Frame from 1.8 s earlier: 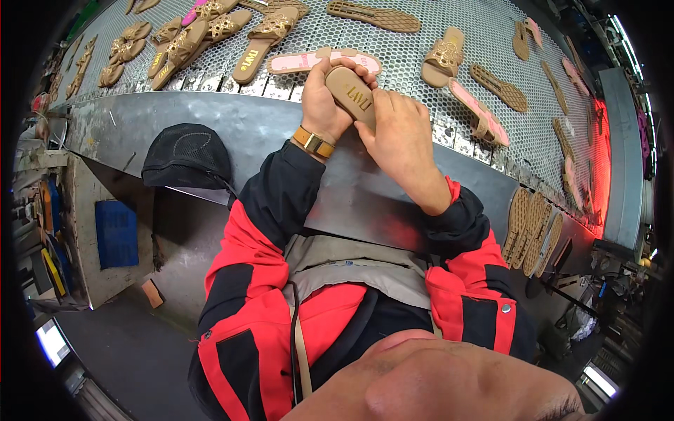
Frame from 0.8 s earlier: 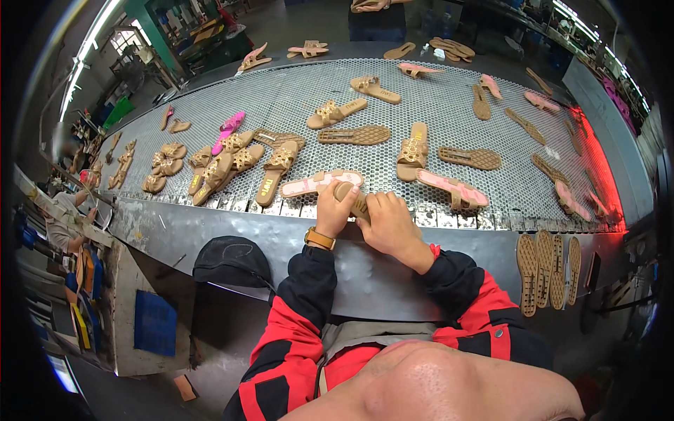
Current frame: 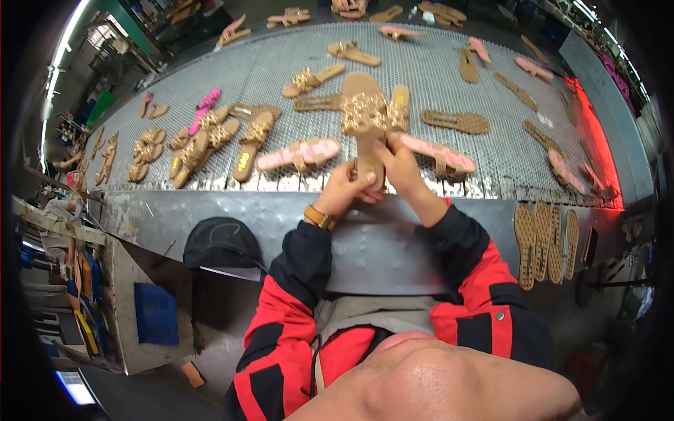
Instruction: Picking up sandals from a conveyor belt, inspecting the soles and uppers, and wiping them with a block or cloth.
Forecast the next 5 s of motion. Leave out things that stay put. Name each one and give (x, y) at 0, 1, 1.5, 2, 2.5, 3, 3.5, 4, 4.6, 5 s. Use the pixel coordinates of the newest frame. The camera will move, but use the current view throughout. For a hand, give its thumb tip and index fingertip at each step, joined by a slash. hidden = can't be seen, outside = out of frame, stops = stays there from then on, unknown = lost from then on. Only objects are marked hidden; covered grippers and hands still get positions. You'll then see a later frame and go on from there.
tan sandal with cutout strap: (365, 126) (367, 175) (356, 123) (355, 126) (348, 143) stops
tan sandal upper with pink underside: (299, 155) (299, 155) (299, 155) (299, 155) (304, 150) (340, 150) (429, 152) (404, 145) (409, 177) (411, 185)
tan lattice outsole: (255, 112) (255, 112) (255, 112) (255, 112) (244, 109) (249, 77) (408, 216) (418, 220) (404, 187) (417, 199)
left hand: (371, 174)/(373, 170) (347, 148)/(359, 148) (285, 102)/(290, 102) (278, 108)/(264, 110) (273, 116)/(249, 123) (202, 95)/(203, 90) (373, 145)/(390, 143) (381, 158)/(399, 160) (345, 141)/(373, 131) (372, 148)/(394, 140)
right hand: (374, 142)/(369, 140) (367, 166)/(377, 165) (367, 155)/(370, 134) (363, 158)/(363, 139) (331, 157)/(316, 142) (360, 144)/(365, 127) (446, 136)/(441, 119) (413, 185)/(407, 152) (416, 185)/(408, 167) (417, 187)/(408, 177)

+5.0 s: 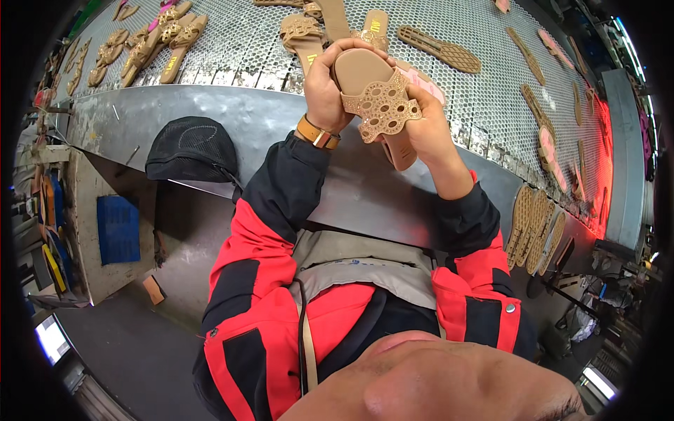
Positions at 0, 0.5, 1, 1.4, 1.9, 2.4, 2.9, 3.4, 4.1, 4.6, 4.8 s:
tan sandal upper with pink underside: (380, 105) (384, 109) (428, 121) (446, 117) (444, 127) (479, 113) (485, 156) (446, 129) (450, 135) (464, 144) (462, 138)
left hand: (339, 51)/(370, 46) (338, 49)/(380, 50) (354, 59)/(403, 58) (387, 64)/(412, 55) (375, 58)/(398, 62) (379, 83)/(412, 68) (417, 90)/(437, 79) (402, 72)/(425, 85) (431, 82)/(434, 93) (426, 77)/(445, 90) (437, 87)/(445, 88)
right hand: (387, 110)/(380, 96) (395, 110)/(385, 96) (401, 118)/(395, 112) (412, 119)/(412, 107) (417, 128)/(404, 106) (486, 92)/(482, 73) (447, 119)/(440, 94) (423, 139)/(445, 115) (422, 139)/(440, 117) (453, 171)/(439, 167) (483, 119)/(483, 110)

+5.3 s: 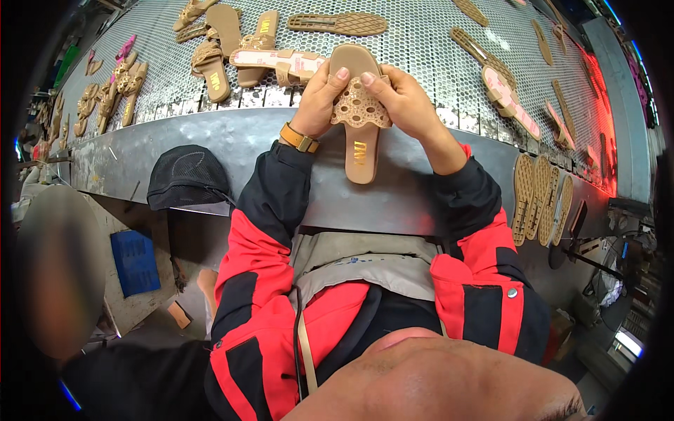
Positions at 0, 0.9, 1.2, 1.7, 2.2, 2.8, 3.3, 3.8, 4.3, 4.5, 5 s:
tan sandal upper with pink underside: (359, 112) (406, 69) (398, 70) stops
tan sandal upper with pink underside: (282, 63) (281, 59) (386, 68) (426, 56) (428, 64) (424, 57) (468, 41) (431, 52) (408, 57) (406, 63) (460, 55)
tan lattice outsole: (193, 33) (193, 33) (193, 33) (193, 33) (193, 33) (187, 26) (393, 106) (411, 162) (412, 162) (413, 164) (418, 142)
left hand: (343, 66)/(354, 57) (317, 74)/(321, 58) (363, 63)/(385, 63) (231, 24)/(203, 29) (225, 9)/(216, 2) (199, 17)/(187, 30) (338, 38)/(352, 29) (389, 101)/(386, 95) (391, 98)/(386, 101) (392, 98)/(388, 98) (398, 65)/(415, 64)
right hand: (362, 76)/(357, 81) (382, 85)/(387, 55) (385, 87)/(400, 48) (418, 77)/(419, 58) (427, 83)/(429, 61) (430, 79)/(431, 61) (454, 72)/(461, 56) (418, 78)/(425, 58) (402, 88)/(405, 65) (403, 89)/(404, 66) (457, 73)/(458, 58)

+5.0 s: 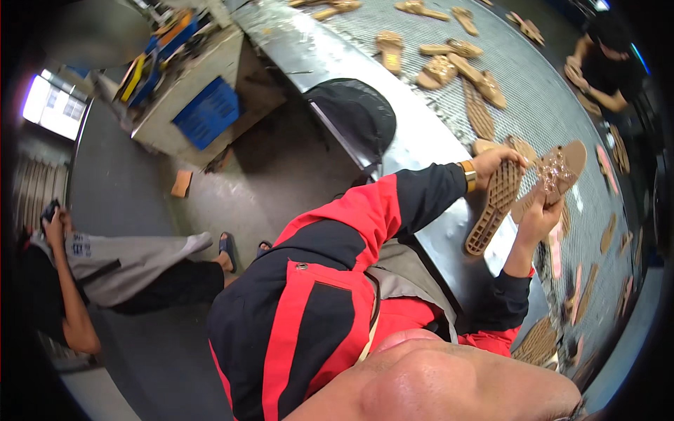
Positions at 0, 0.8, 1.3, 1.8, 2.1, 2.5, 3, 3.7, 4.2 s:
tan sandal upper with pink underside: (552, 179) (561, 234) (579, 242) (575, 235) (565, 226) (565, 223) (567, 212) (520, 229) (523, 240)
tan lattice outsole: (494, 205) (503, 260) (506, 266) (509, 272) (510, 275) (512, 253) (513, 230) (521, 234) (526, 245)
left hand: (515, 158)/(524, 165) (548, 230)/(548, 233) (563, 239)/(561, 247) (565, 230)/(562, 239) (552, 237)/(549, 237) (539, 216)/(540, 215) (524, 169)/(533, 185) (523, 166)/(543, 185) (529, 179)/(545, 197)
right hand: (543, 187)/(549, 181) (545, 222)/(563, 226) (554, 242)/(567, 244) (553, 239)/(567, 233) (549, 222)/(558, 224) (548, 222)/(557, 219) (553, 218)/(566, 208) (516, 238)/(518, 229) (519, 245)/(520, 237)

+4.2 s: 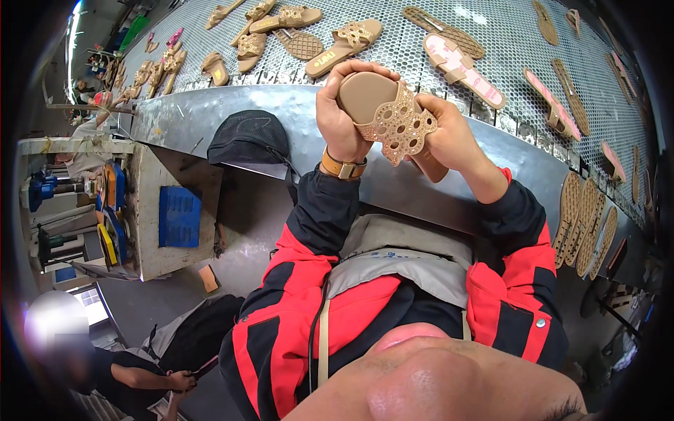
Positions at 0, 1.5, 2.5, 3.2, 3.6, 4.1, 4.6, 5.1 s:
tan sandal upper with pink underside: (395, 123) (421, 129) (477, 163) (436, 126) (428, 134) (430, 138) (444, 146) (430, 139)
tan lattice outsole: (388, 129) hidden (455, 150) (425, 133) hidden hidden hidden hidden
left hand: (334, 74)/(369, 70) (403, 91)/(406, 61) (441, 143)/(465, 106) (400, 93)/(420, 89) (383, 88)/(415, 91) (409, 92)/(418, 100) (392, 88)/(442, 91) (391, 121)/(419, 106)
right hand: (405, 127)/(400, 119) (436, 136)/(436, 120) (473, 140)/(448, 120) (442, 151)/(453, 126) (434, 155)/(444, 124) (438, 157)/(449, 130) (457, 162)/(447, 132) (446, 133)/(448, 111)

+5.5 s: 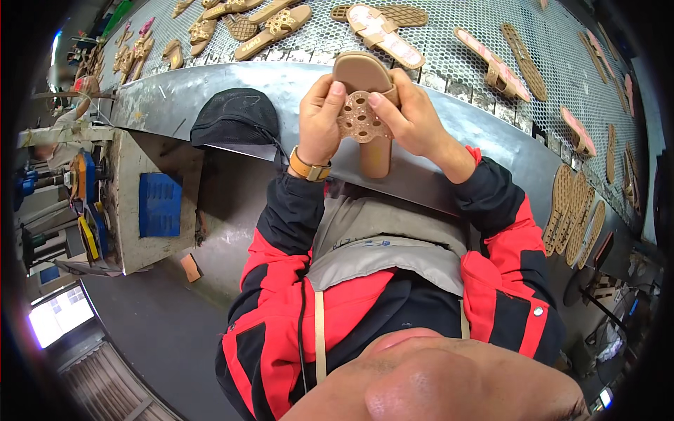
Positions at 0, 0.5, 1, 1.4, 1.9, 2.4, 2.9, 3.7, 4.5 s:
tan sandal upper with pink underside: (365, 114) (364, 76) (301, 16) stops
tan sandal upper with pink underside: (384, 36) (384, 36) (386, 22) (406, 48) (478, 23) (475, 32) (435, 73) (448, 78) (457, 75)
tan lattice outsole: (240, 26) (240, 26) (240, 26) (219, 20) outside (438, 83) (430, 83) (444, 86) hidden
left hand: (336, 85)/(351, 78) (283, 47)/(292, 46) (264, 24)/(253, 23) (238, 23)/(225, 27) outside (390, 25)/(421, 29) (395, 26)/(419, 21) (393, 25)/(431, 28) (440, 39)/(443, 18)
right hand: (371, 100)/(377, 91) (379, 24)/(364, 39) (411, 49)/(404, 22) (437, 78)/(433, 44) (473, 45)/(480, 31) (481, 45)/(480, 22) (443, 76)/(433, 71) (447, 81)/(441, 73) (453, 79)/(454, 77)

